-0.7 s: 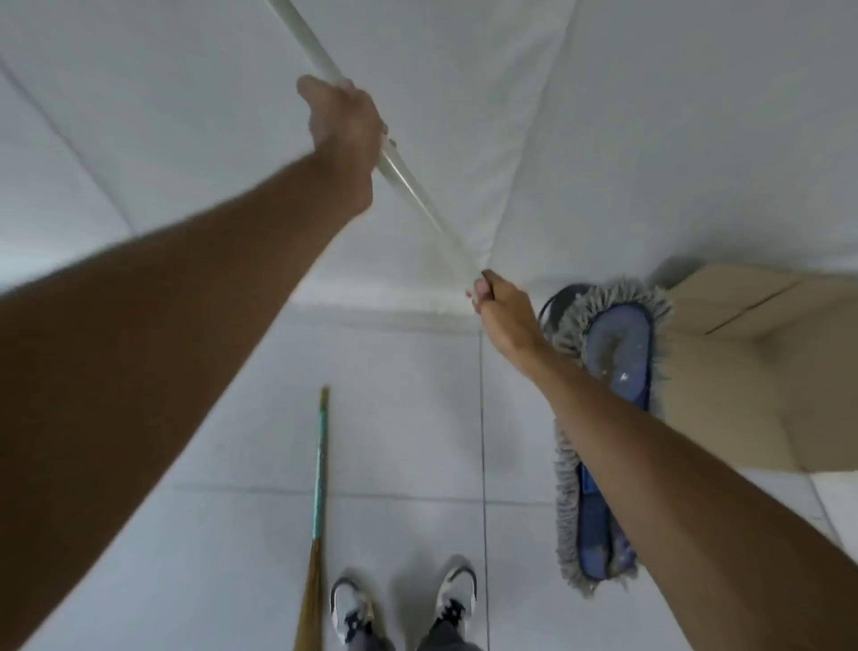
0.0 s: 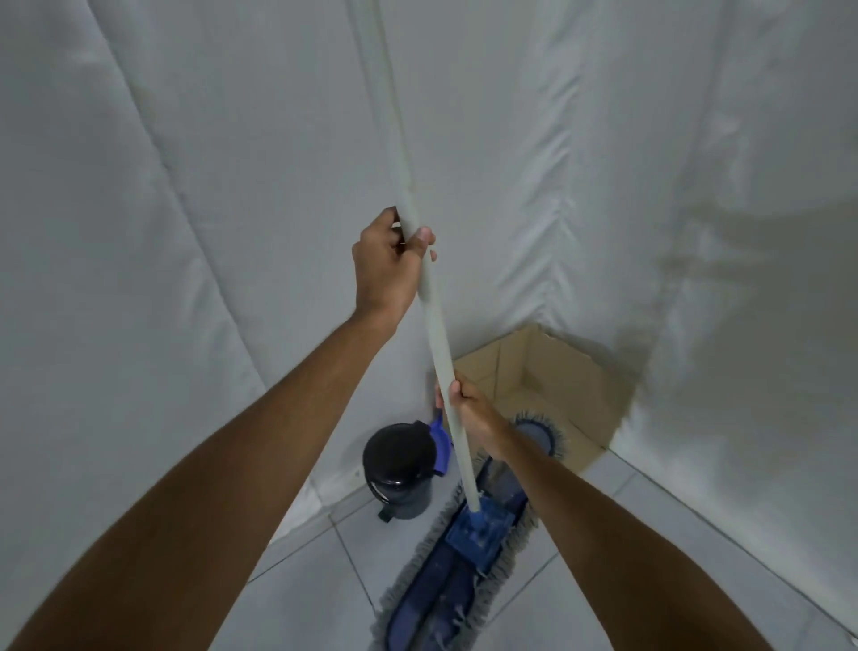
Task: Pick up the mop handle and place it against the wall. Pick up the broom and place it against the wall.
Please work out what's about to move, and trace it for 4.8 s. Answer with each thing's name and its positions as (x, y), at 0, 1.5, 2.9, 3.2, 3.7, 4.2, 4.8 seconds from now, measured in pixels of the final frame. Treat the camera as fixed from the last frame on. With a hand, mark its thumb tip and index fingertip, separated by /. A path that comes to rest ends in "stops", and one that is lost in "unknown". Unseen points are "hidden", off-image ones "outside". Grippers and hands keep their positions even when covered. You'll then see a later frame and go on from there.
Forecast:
blue flat mop with white handle: (426, 289) (497, 291) (492, 256) stops
left hand: (419, 233)/(418, 228) (501, 295)/(504, 291) (321, 211)/(279, 192) (120, 276)/(11, 263) outside outside outside
right hand: (450, 384)/(439, 402) (504, 349)/(501, 349) (350, 205)/(352, 171) (174, 245)/(158, 192) outside outside outside

